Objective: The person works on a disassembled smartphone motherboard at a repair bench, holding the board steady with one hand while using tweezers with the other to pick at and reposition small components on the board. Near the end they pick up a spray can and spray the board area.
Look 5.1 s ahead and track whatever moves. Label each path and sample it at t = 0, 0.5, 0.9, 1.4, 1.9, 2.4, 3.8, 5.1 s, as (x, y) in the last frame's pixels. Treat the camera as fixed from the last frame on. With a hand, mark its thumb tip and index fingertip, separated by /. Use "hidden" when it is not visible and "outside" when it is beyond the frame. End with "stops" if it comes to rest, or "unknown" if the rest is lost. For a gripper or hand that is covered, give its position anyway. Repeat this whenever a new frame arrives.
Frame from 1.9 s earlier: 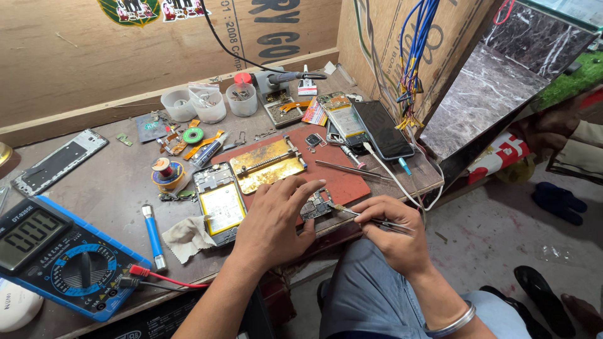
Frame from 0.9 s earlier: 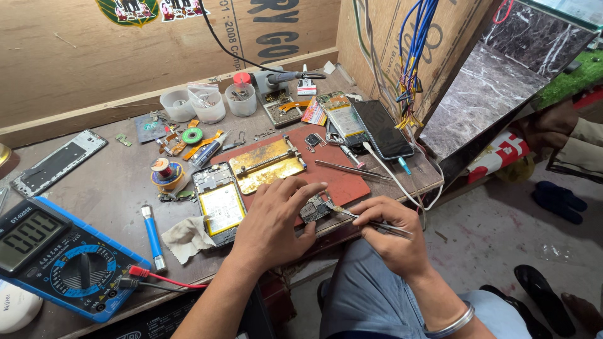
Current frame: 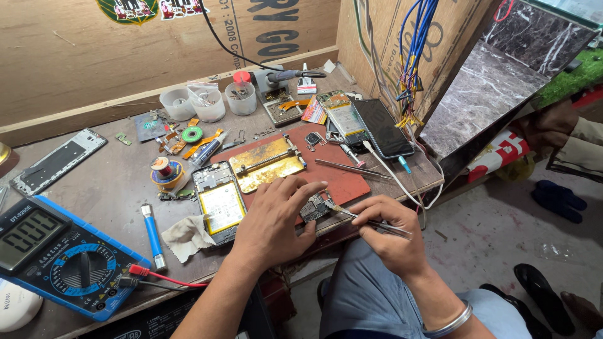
small metal-handled brush: (369, 220) (369, 223) (366, 224) (366, 223) (367, 223) (382, 218) (387, 208) (365, 191)
right hand: (364, 228)/(357, 224) (362, 229)/(356, 225) (361, 230)/(355, 226) (362, 230)/(355, 225) (362, 231)/(354, 225) (367, 223)/(369, 220) (375, 207)/(376, 201) (369, 194)/(353, 175)

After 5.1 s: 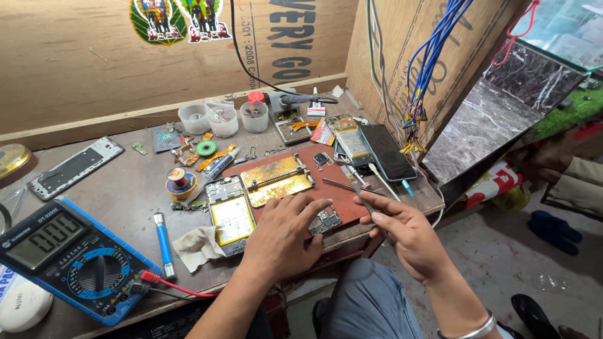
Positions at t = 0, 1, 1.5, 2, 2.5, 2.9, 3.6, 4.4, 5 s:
small metal-handled brush: (373, 211) (328, 187) stops
thin steel scalpel tool: (351, 188) (351, 188) (350, 187) (360, 167) (394, 204) (396, 220) (390, 238) stops
left hand: (316, 240)/(327, 200) (316, 241)/(326, 200) (316, 241)/(327, 199) (316, 240)/(327, 199) (322, 239)/(321, 195) (320, 240)/(323, 194) (318, 239)/(325, 194) (318, 238)/(325, 193) (319, 235)/(322, 189)
right hand: (376, 214)/(361, 195) (339, 193)/(339, 187) (359, 193)/(356, 182) (366, 174)/(370, 156) (413, 195)/(400, 192) (376, 224)/(379, 214) (369, 237)/(372, 233) stops

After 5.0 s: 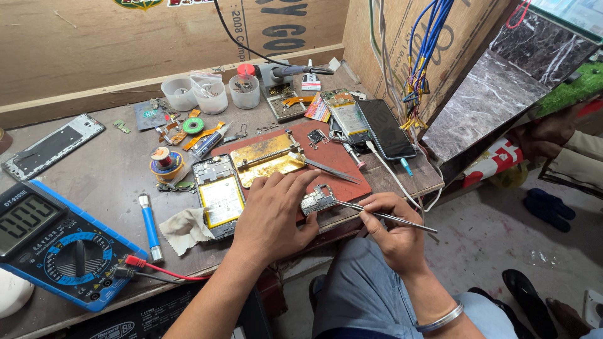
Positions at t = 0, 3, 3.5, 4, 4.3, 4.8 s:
thin steel scalpel tool: (386, 217) hidden hidden (472, 279) hidden hidden
yellow spray can with red straw: hidden hidden outside (400, 290) (389, 294) (385, 292)
left hand: (312, 216)/(315, 168) (321, 191)/(325, 176) (325, 217)/(318, 177) (322, 221)/(316, 185) (318, 219)/(313, 186) (315, 222)/(316, 178)

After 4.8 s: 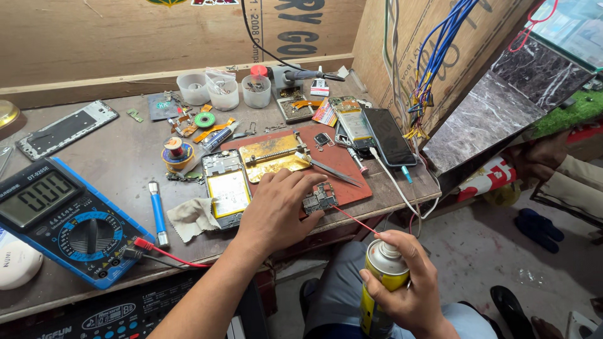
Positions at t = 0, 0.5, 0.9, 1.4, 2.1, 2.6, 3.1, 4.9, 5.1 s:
yellow spray can with red straw: (383, 287) (382, 283) (382, 282) (378, 284) (375, 284) (376, 282) (376, 283) (481, 101) (481, 101)
left hand: (319, 217)/(324, 176) (319, 217)/(324, 175) (319, 217)/(323, 176) (319, 217)/(323, 176) (319, 217)/(323, 176) (319, 217)/(322, 177) (319, 218)/(323, 177) (317, 216)/(316, 184) (315, 217)/(315, 186)

